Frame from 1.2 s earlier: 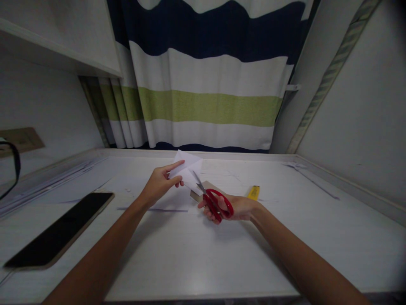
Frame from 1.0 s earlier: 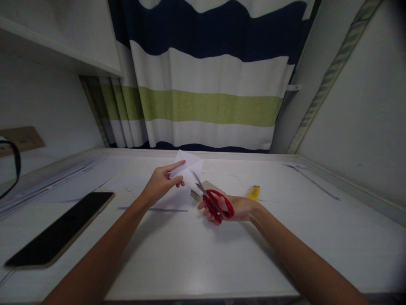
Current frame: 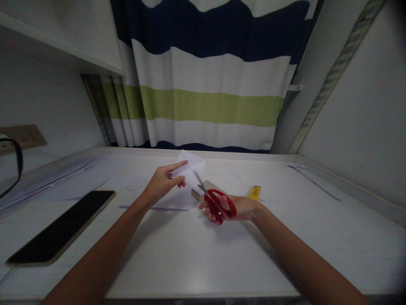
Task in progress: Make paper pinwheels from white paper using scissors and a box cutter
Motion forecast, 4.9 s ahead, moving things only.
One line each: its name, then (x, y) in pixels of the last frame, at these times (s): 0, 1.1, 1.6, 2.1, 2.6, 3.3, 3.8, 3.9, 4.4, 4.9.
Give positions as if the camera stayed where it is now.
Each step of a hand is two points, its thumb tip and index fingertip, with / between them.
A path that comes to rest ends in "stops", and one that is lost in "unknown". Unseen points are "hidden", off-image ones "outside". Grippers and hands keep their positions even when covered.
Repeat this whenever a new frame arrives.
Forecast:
red-handled scissors: (213, 199) (213, 199) (211, 199) (212, 196) (212, 197) (212, 195) (211, 195) (212, 195) (221, 192) (220, 179)
folded white paper: (191, 168) (191, 168) (191, 168) (189, 168) (190, 167) (190, 167) (189, 168) (189, 168) (187, 168) (200, 192)
left hand: (186, 178)/(186, 161) (186, 178)/(186, 161) (186, 178)/(186, 161) (185, 177)/(186, 161) (185, 177)/(186, 160) (185, 177)/(186, 161) (185, 177)/(186, 161) (184, 177)/(186, 161) (179, 177)/(182, 160) (190, 194)/(202, 184)
right hand: (220, 199)/(205, 209) (222, 200)/(205, 210) (214, 193)/(204, 209) (210, 192)/(202, 207) (210, 192)/(202, 207) (209, 191)/(207, 208) (208, 192)/(210, 206) (208, 191)/(209, 206) (216, 192)/(223, 206) (211, 190)/(216, 186)

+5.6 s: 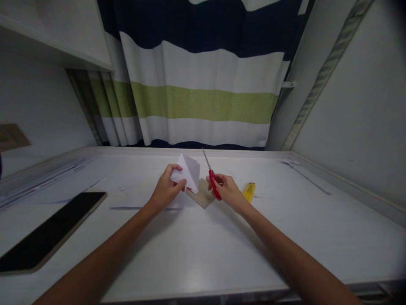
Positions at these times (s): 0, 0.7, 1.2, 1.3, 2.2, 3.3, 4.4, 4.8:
red-handled scissors: (213, 178) (208, 188) (203, 200) (203, 200) (203, 200) stops
folded white paper: (188, 172) (179, 167) (179, 169) (180, 170) stops
left hand: (188, 181)/(183, 170) (178, 174)/(174, 162) (177, 172)/(173, 163) (179, 173)/(174, 164) stops
right hand: (207, 179)/(207, 185) (198, 208)/(204, 194) (204, 197)/(195, 209) (203, 198)/(195, 210) (201, 196)/(193, 208) (201, 191)/(192, 208) (196, 193)/(193, 209) (196, 194)/(200, 210)

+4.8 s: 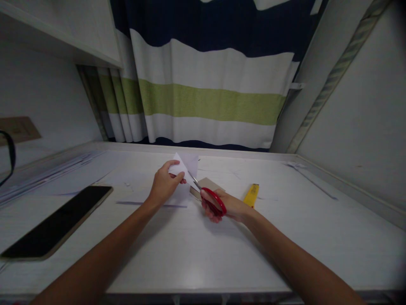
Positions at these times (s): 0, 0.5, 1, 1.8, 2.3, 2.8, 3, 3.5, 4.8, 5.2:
red-handled scissors: (207, 196) (207, 195) (211, 192) (213, 186) (221, 178) (214, 184) (210, 185) (214, 183) (209, 198) (209, 197)
folded white paper: (187, 167) (187, 166) (184, 165) (197, 186) (202, 176) (196, 173) (193, 173) (187, 168) (184, 163) (188, 164)
left hand: (185, 173)/(181, 162) (185, 173)/(180, 161) (179, 172)/(177, 160) (186, 188)/(199, 185) (194, 184)/(199, 172) (191, 184)/(194, 170) (189, 183)/(192, 171) (184, 175)/(184, 163) (181, 169)/(179, 156) (184, 172)/(183, 159)
right hand: (201, 193)/(205, 209) (200, 193)/(206, 210) (204, 190)/(210, 207) (200, 195)/(207, 190) (208, 184)/(214, 182) (202, 189)/(206, 187) (202, 185)/(203, 191) (210, 185)/(209, 186) (207, 189)/(198, 206) (211, 186)/(195, 206)

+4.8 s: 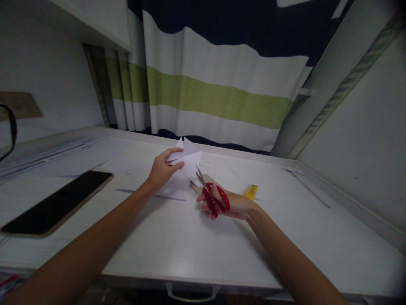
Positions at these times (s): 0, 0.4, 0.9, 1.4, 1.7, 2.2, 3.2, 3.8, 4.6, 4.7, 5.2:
right hand: (210, 185)/(198, 200) (214, 182)/(196, 200) (214, 182)/(197, 200) (213, 183)/(196, 200) (213, 182)/(196, 199) (210, 181)/(195, 199) (209, 184)/(198, 200) (208, 183)/(202, 199) (207, 183)/(207, 199) (206, 183)/(207, 200) (210, 185)/(212, 201)

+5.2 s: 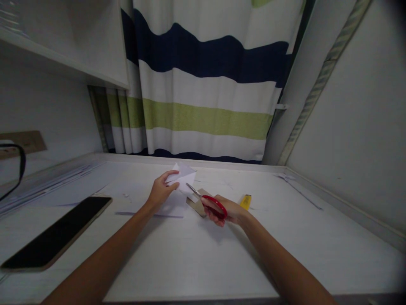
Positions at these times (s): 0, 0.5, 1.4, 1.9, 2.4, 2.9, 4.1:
red-handled scissors: (207, 202) (216, 198) (220, 197) stops
folded white paper: (183, 176) (188, 181) (197, 196) (197, 221) (202, 221) (202, 222) (197, 187)
left hand: (179, 183)/(179, 173) (182, 184)/(183, 177) (194, 192)/(195, 181) (193, 209)/(200, 207) (197, 227)/(200, 220) (198, 217)/(200, 210) (195, 188)/(199, 186)
right hand: (203, 199)/(207, 215) (216, 199)/(220, 201) (206, 196)/(209, 204) (207, 211)/(205, 211) (201, 204)/(209, 216) (208, 211)/(208, 210) (201, 199)/(199, 198)

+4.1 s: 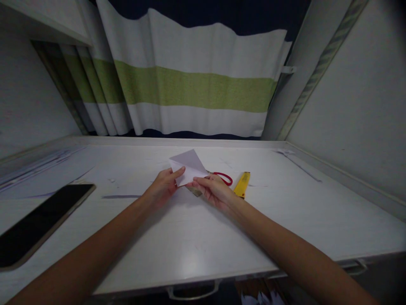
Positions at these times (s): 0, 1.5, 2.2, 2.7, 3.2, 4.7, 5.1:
red-handled scissors: (219, 176) (199, 182) (197, 180) (192, 184) hidden (191, 195) (190, 195)
folded white paper: (189, 168) (165, 153) (167, 154) (164, 156) (166, 156) (173, 160) (174, 160)
left hand: (186, 169)/(190, 167) (164, 161)/(159, 153) (165, 162)/(163, 153) (164, 162)/(162, 153) (161, 162)/(160, 153) (169, 165)/(168, 158) (171, 165)/(170, 158)
right hand: (194, 181)/(192, 179) (195, 194)/(197, 188) (188, 190)/(194, 184) (191, 189)/(191, 187) unknown

